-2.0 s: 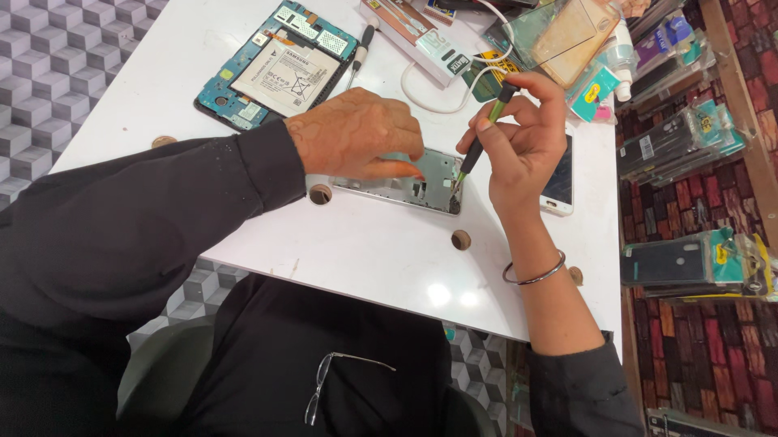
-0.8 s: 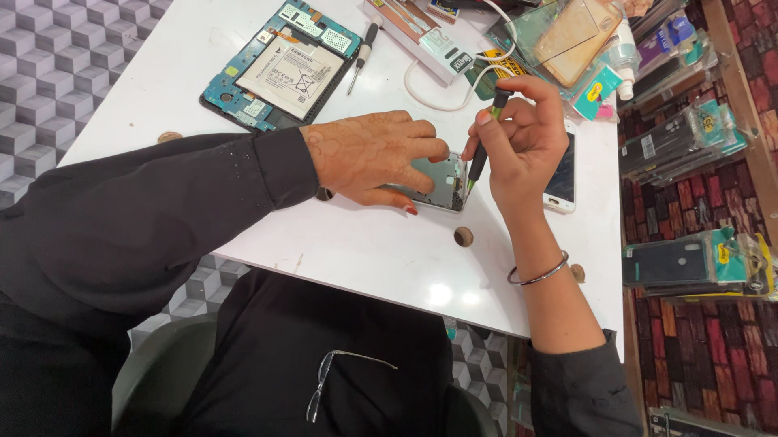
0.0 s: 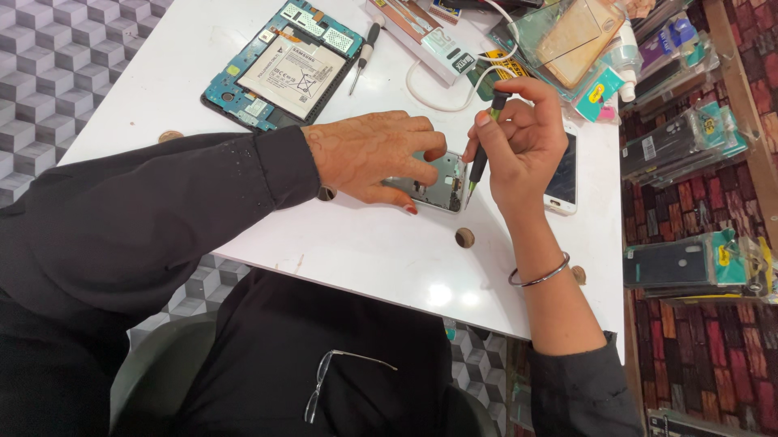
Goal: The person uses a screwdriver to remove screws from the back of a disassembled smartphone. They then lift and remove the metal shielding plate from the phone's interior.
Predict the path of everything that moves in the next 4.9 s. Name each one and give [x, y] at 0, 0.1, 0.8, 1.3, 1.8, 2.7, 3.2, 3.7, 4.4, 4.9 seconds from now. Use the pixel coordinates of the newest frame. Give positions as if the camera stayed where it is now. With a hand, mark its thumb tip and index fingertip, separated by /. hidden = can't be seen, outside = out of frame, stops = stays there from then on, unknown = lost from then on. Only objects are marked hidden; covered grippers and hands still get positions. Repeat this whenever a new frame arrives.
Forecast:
black and green screwdriver: [484, 148] [484, 148] [482, 150] [482, 151] [469, 151] [472, 166] [471, 163] stops
left hand: [410, 218]/[416, 188] [410, 219]/[416, 190] [406, 219]/[412, 197] [408, 217]/[407, 196] [408, 217]/[412, 197] [408, 214]/[413, 196] [403, 218]/[423, 183] [406, 209]/[438, 170] [414, 214]/[447, 196] [426, 224]/[452, 197]
right hand: [483, 115]/[502, 87] [483, 115]/[501, 86] [480, 114]/[496, 88] [480, 116]/[497, 89] [472, 125]/[495, 106] [483, 157]/[502, 136] [475, 168]/[498, 136] [473, 155]/[489, 120] [476, 152]/[492, 104] [468, 169]/[494, 102]

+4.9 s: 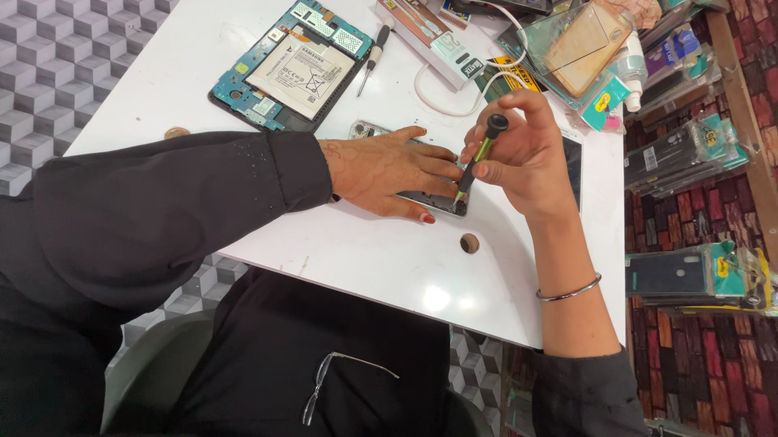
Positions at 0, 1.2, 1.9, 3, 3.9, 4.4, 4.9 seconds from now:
black and green screwdriver: [475, 163] [471, 159] [474, 156] [476, 154] [484, 182] [483, 185] [478, 188]
left hand: [429, 226]/[456, 199] [422, 228]/[434, 208] [423, 228]/[433, 209] [421, 229]/[433, 209] [428, 230]/[434, 212] [429, 223]/[441, 211] [431, 220]/[449, 210]
right hand: [474, 172]/[503, 106] [473, 163]/[499, 108] [476, 161]/[504, 104] [476, 159]/[508, 103] [500, 182]/[526, 162] [498, 195]/[526, 173] [491, 203]/[512, 178]

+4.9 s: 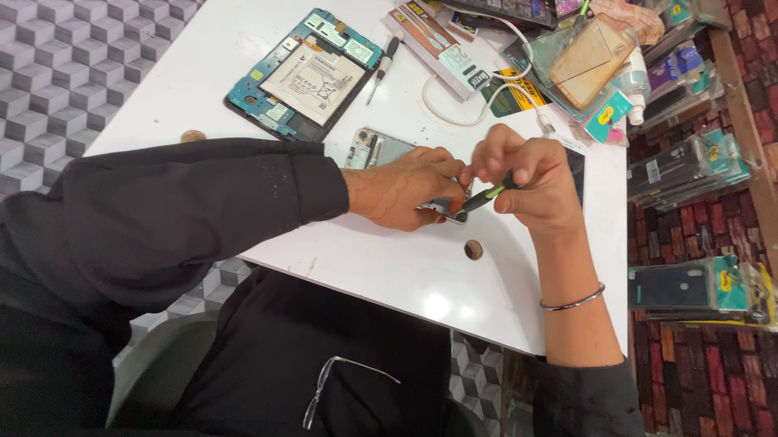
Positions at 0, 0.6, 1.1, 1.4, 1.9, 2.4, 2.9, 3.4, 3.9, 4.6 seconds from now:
black and green screwdriver: [486, 195] [478, 192] [555, 147] [527, 145] [509, 149] [499, 140] [468, 132] [467, 156] [478, 151] [493, 145]
disassembled silver smartphone body: [399, 160] [399, 160] [399, 160] [399, 160] [399, 160] [399, 160] [399, 160] [404, 176] [410, 157] [407, 149]
grey metal shielding plate: [395, 152] [395, 152] [395, 152] [395, 152] [395, 152] [395, 152] [395, 152] [411, 174] [418, 154] [417, 143]
left hand: [438, 226]/[455, 217] [447, 222]/[441, 217] [448, 212]/[443, 211] [434, 206]/[442, 205] [444, 174]/[457, 162] [437, 127]/[431, 118] [431, 124]/[426, 112] [381, 205]/[409, 144] [401, 186]/[415, 131] [409, 168]/[411, 110]
right hand: [499, 210]/[520, 186] [511, 186]/[518, 173] [593, 113]/[612, 100] [541, 113]/[545, 90] [515, 114]/[513, 95] [499, 117]/[492, 97] [471, 136]/[457, 113] [443, 239]/[435, 136] [448, 197]/[459, 115] [451, 163]/[468, 121]

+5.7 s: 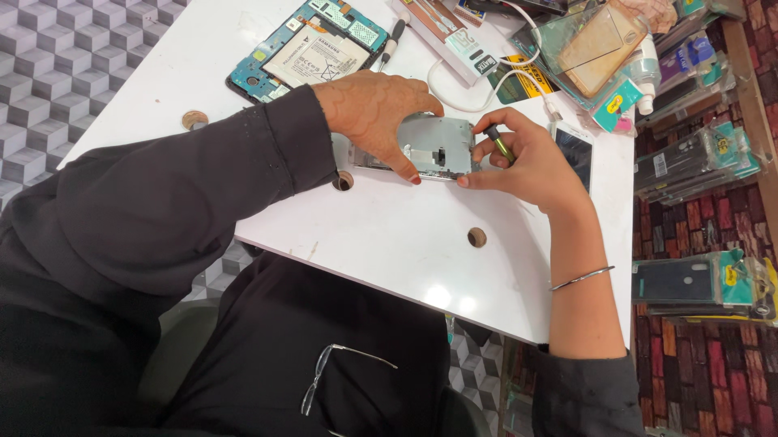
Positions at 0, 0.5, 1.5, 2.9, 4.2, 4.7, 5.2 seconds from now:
grey metal shielding plate: [425, 142] [427, 140] [423, 121] [422, 126] [420, 132] [420, 134] [416, 137]
left hand: [407, 185]/[428, 117] [421, 169]/[425, 116] [446, 106]/[457, 109] [446, 121]/[442, 131] [446, 129]/[438, 139] [447, 132]/[443, 136] [444, 133]/[445, 135]
right hand: [462, 190]/[473, 138] [479, 187]/[479, 129] [476, 162]/[482, 135] [472, 165]/[481, 128] [454, 187]/[476, 107] [463, 159]/[481, 108] [463, 161]/[472, 109]

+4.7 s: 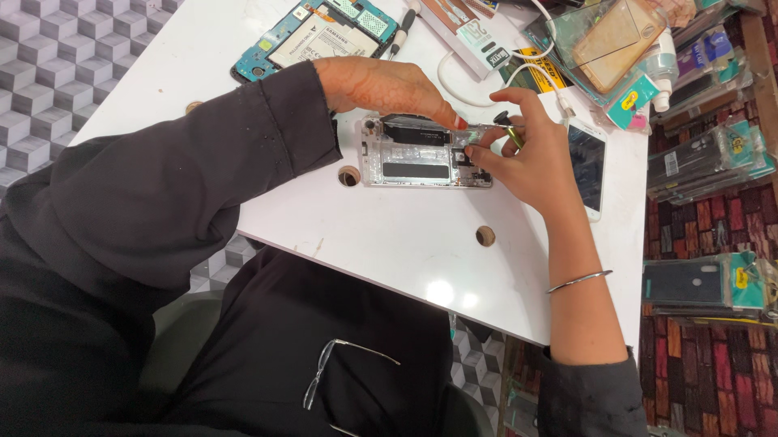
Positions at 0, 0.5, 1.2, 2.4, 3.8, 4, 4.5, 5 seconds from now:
black and green screwdriver: [514, 136] [505, 139] [505, 138] [498, 140] [517, 123] [515, 126] [517, 131] [506, 148]
disassembled silver smartphone body: [427, 155] [426, 154] [420, 156] [421, 154] [417, 157] [417, 155] [433, 160] [437, 169]
grey metal shielding plate: [435, 124] [433, 126] [431, 128] [432, 125] [426, 154] [424, 152] [435, 156] [438, 165]
left hand: [458, 127]/[453, 130] [454, 128]/[455, 130] [446, 128]/[445, 134] [449, 122]/[445, 131] [400, 187]/[446, 125] [399, 184]/[446, 123] [397, 159]/[430, 125] [407, 160]/[426, 141]
right hand: [472, 155]/[493, 103] [472, 157]/[484, 104] [466, 164]/[485, 104] [467, 159]/[498, 96] [497, 113]/[504, 94] [477, 118]/[489, 103] [467, 149]/[485, 115] [464, 165]/[475, 156]

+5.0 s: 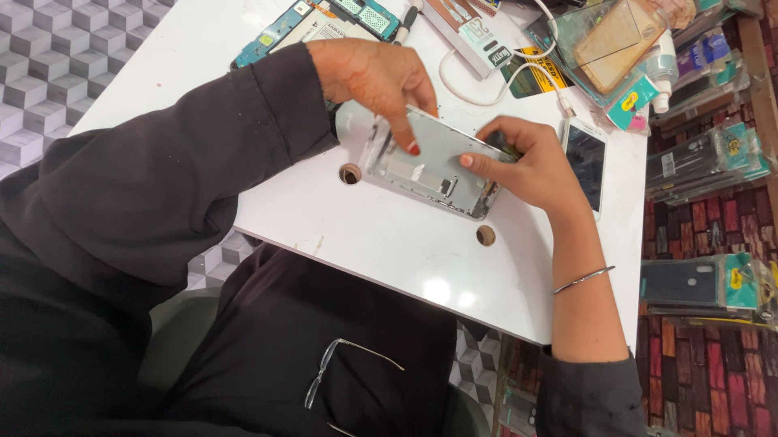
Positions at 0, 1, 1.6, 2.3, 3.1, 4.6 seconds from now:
black and green screwdriver: [507, 147] [518, 130] [510, 136] [555, 108] [555, 115] [564, 107]
disassembled silver smartphone body: [438, 166] [454, 122] [430, 155] [479, 99] [483, 100] [497, 73]
grey metal shielding plate: [439, 163] [454, 125] [431, 159] [481, 104] [483, 105] [496, 76]
left hand: [409, 157]/[427, 139] [467, 106]/[473, 57] [463, 139]/[473, 122] [461, 107]/[469, 69] [456, 110]/[474, 63] [464, 70]/[479, 56]
right hand: [465, 163]/[476, 154] [483, 126]/[509, 93] [473, 144]/[488, 101] [531, 93]/[534, 85] [522, 99]/[536, 86] [552, 86]/[556, 78]

